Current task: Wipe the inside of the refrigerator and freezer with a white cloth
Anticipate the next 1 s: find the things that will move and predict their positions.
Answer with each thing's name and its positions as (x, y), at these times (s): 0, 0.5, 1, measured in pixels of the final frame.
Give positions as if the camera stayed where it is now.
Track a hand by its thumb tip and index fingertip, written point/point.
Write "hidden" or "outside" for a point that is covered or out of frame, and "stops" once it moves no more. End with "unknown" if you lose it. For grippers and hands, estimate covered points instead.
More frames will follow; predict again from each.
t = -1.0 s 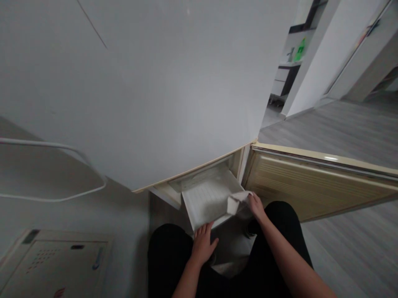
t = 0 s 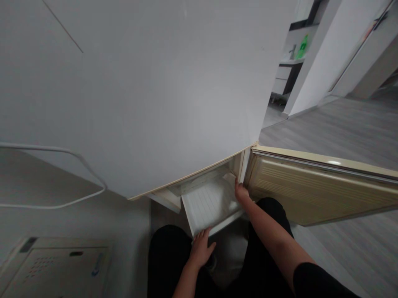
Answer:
white cloth: (231, 180) (251, 197) (229, 218)
right hand: (239, 188)/(237, 179) (261, 206)/(257, 202) (235, 217)/(229, 217)

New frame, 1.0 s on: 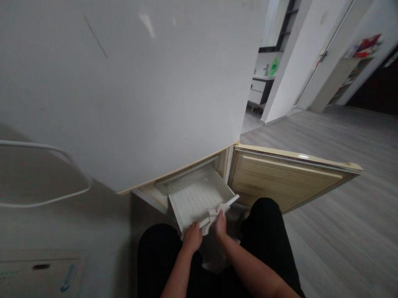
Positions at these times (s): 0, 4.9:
right hand: (222, 211)/(216, 212) (232, 202)/(218, 204)

